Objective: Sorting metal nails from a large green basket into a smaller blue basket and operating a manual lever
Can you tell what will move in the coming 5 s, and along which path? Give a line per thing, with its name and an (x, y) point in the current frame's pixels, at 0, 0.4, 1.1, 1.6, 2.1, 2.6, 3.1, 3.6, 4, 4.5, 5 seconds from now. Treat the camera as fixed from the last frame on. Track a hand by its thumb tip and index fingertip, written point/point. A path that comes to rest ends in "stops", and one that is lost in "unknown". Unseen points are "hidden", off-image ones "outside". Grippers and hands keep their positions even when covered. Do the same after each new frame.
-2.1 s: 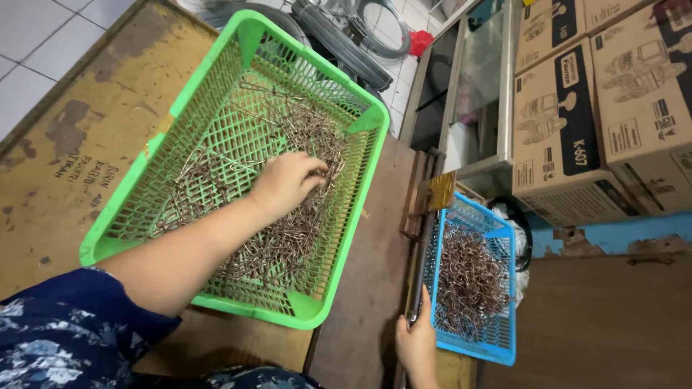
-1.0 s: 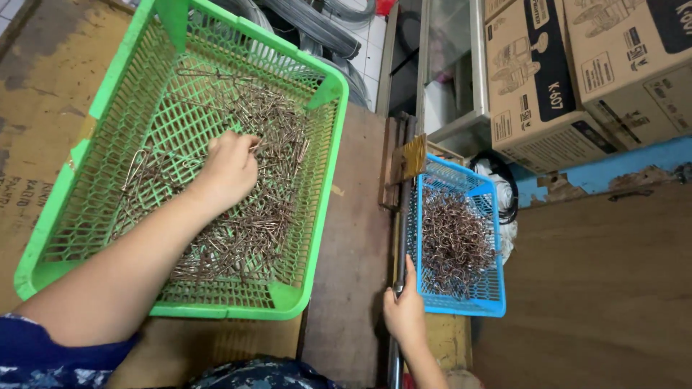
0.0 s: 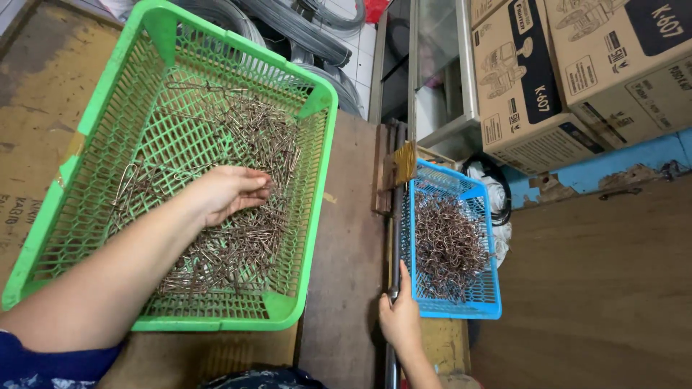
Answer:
long metal lever bar: (396, 253) (396, 254) (402, 256) (433, 257) (434, 256) (433, 256) (432, 258) (410, 260) (402, 262) stops
small bunch of copper-coloured nails: (268, 184) (299, 181) (347, 177) (375, 175) (373, 173) (371, 172) (377, 178) (389, 181) (391, 183) (399, 183) (399, 183)
left hand: (263, 185)/(270, 181) (233, 203)/(260, 189) (334, 180)/(331, 179) (363, 176)/(364, 175) (359, 174)/(358, 171) (361, 175)/(356, 172) (372, 183)/(372, 177) (379, 184)/(377, 178) (379, 183)/(377, 179) (447, 275)/(454, 248) (444, 274)/(450, 247)
right hand: (387, 298)/(403, 262) (388, 299)/(403, 263) (387, 298)/(409, 260) (425, 295)/(433, 254) (424, 294)/(436, 250) (422, 296)/(435, 252) (421, 298)/(434, 253) (397, 305)/(417, 263) (390, 305)/(410, 266) (388, 297)/(399, 277) (382, 300)/(400, 275)

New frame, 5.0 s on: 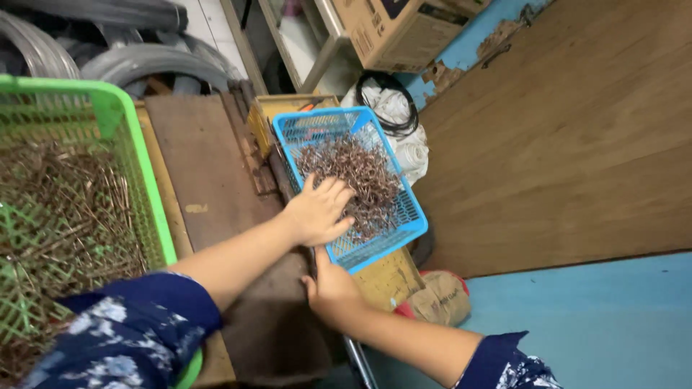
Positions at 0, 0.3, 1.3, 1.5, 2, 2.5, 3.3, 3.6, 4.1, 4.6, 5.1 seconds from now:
long metal lever bar: (304, 233) (302, 231) (304, 234) (303, 234) (304, 241) (306, 232) (304, 231) (303, 232) (302, 230) (307, 219) (304, 220)
small bunch of copper-coloured nails: (265, 152) (265, 152) (265, 152) (265, 152) (257, 155) (251, 156) (228, 212) hidden hidden hidden hidden
left hand: (354, 221)/(351, 191) (354, 221)/(349, 196) (344, 226)/(343, 201) (345, 226)/(344, 202) (256, 151)/(248, 126) (238, 154)/(239, 155) (207, 207)/(216, 209) (266, 184)/(248, 143) (215, 210)/(203, 170) (43, 204)/outside (149, 290)/(90, 216)
right hand: (305, 279)/(314, 244) (308, 274)/(314, 240) (306, 271)/(316, 255) (306, 271)/(316, 256) (301, 282)/(312, 232) (314, 279)/(310, 225) (307, 279)/(309, 226) (307, 277)/(308, 226) (305, 273)/(310, 227) (312, 261)/(318, 216) (312, 262)/(315, 216)

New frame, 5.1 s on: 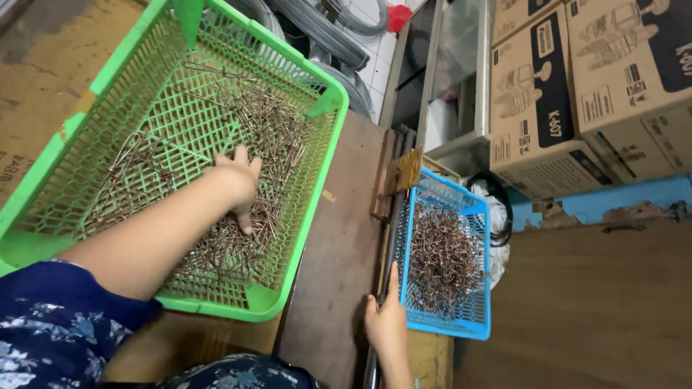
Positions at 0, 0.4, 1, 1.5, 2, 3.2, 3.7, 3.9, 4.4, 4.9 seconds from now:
long metal lever bar: (387, 259) (392, 258) (391, 258) (391, 259) (391, 260) (390, 263) (428, 264) (429, 262) (425, 262) (420, 263)
small bunch of copper-coloured nails: hidden hidden hidden hidden (302, 127) (317, 151) (368, 183) (386, 182) (394, 185) (390, 185)
left hand: (255, 234)/(255, 159) (241, 210)/(257, 168) (257, 138)/(290, 124) (282, 207)/(289, 184) (295, 131)/(291, 126) (302, 156)/(302, 159) (361, 175)/(353, 174) (367, 177)/(364, 182) (375, 176)/(375, 182) (370, 179)/(374, 182)
right hand: (372, 298)/(398, 263) (375, 298)/(401, 263) (373, 299)/(399, 263) (374, 300)/(399, 264) (374, 300)/(399, 265) (371, 301)/(398, 265) (414, 305)/(432, 259) (414, 305)/(431, 258) (409, 304)/(427, 260) (406, 307)/(423, 265)

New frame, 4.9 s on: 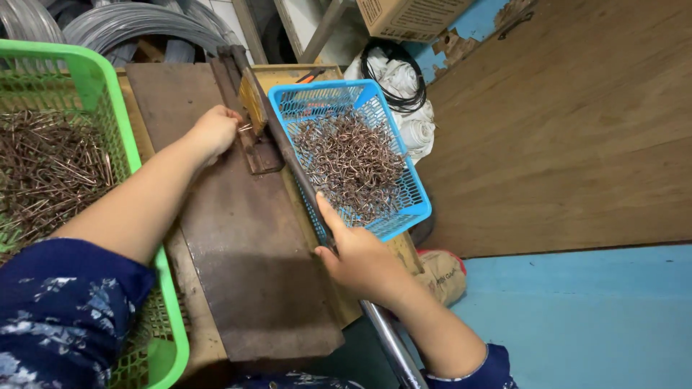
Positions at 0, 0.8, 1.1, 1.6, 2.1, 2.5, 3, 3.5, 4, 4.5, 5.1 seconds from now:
long metal lever bar: (314, 201) (303, 211) (305, 213) (304, 215) (300, 217) (302, 215) (300, 216) (302, 218) (328, 168) (296, 215) (300, 210)
small bunch of copper-coloured nails: (247, 128) (255, 134) (255, 134) (255, 134) (255, 134) (255, 134) (251, 135) (248, 137) (253, 192) hidden hidden
left hand: (236, 126)/(244, 126) (236, 111)/(222, 94) (347, 168)/(352, 137) (351, 186)/(344, 152) (346, 190)/(345, 158) (338, 192)/(345, 159) (289, 175)/(287, 152) (241, 139)/(236, 135) (239, 184)/(235, 182) (262, 124)/(245, 93) (140, 195)/(88, 148)
right hand: (321, 255)/(320, 200) (307, 259)/(308, 208) (310, 255)/(312, 209) (307, 268)/(313, 217) (307, 260)/(313, 217) (309, 259)/(314, 220) (297, 261)/(310, 219) (303, 265)/(311, 213) (333, 217)/(332, 150) (296, 260)/(303, 211) (300, 252)/(309, 208)

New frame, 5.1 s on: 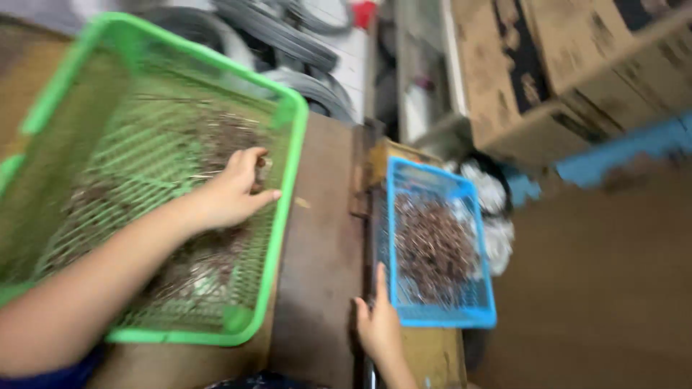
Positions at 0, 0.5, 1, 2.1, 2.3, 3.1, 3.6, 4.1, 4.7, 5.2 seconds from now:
long metal lever bar: (374, 263) (380, 258) (380, 257) (379, 259) (379, 258) (378, 260) (398, 260) (399, 259) (399, 260) (391, 264)
small bunch of copper-coloured nails: hidden hidden hidden (215, 161) (201, 168) (269, 173) (353, 178) (364, 178) (367, 178) (379, 179)
left hand: (279, 194)/(264, 151) (239, 188)/(213, 130) (244, 207)/(230, 177) (223, 140)/(226, 146) (202, 132)/(209, 137) (271, 164)/(273, 160) (343, 174)/(341, 175) (355, 178)/(354, 177) (355, 168)/(355, 175) (365, 176)/(362, 165)
right hand: (358, 300)/(383, 265) (367, 296)/(389, 258) (368, 296)/(389, 259) (367, 298)/(387, 262) (367, 298)/(388, 262) (364, 299)/(389, 260) (385, 301)/(401, 255) (388, 301)/(404, 256) (389, 305)/(405, 259) (377, 306)/(395, 264)

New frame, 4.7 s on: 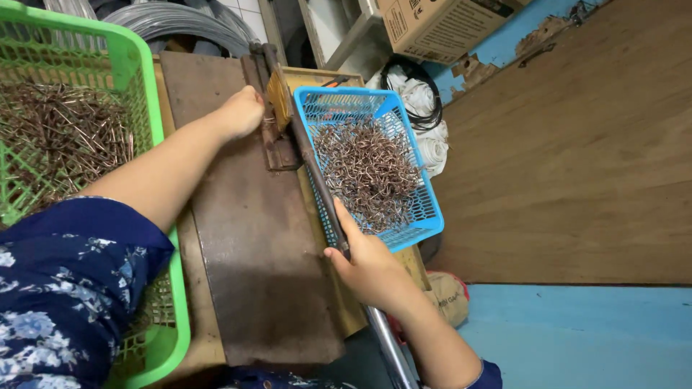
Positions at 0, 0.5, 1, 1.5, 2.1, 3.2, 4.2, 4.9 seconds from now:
long metal lever bar: (328, 204) (323, 210) (322, 210) (320, 210) (321, 215) (314, 223) (322, 225) (338, 209)
small bunch of copper-coloured nails: (269, 119) (283, 116) (273, 120) (278, 122) (297, 132) (297, 132) hidden (283, 130)
left hand: (257, 109)/(261, 118) (271, 116)/(265, 103) (260, 121)/(257, 122) (266, 122)/(264, 122) (338, 169)/(338, 149) (353, 214)/(367, 186) (333, 189)/(336, 166) (268, 127)/(267, 122)
right hand: (330, 256)/(335, 201) (320, 260)/(328, 209) (320, 257)/(327, 207) (317, 256)/(324, 206) (317, 253)/(325, 217) (316, 258)/(327, 234) (317, 256)/(329, 224) (334, 258)/(344, 200)

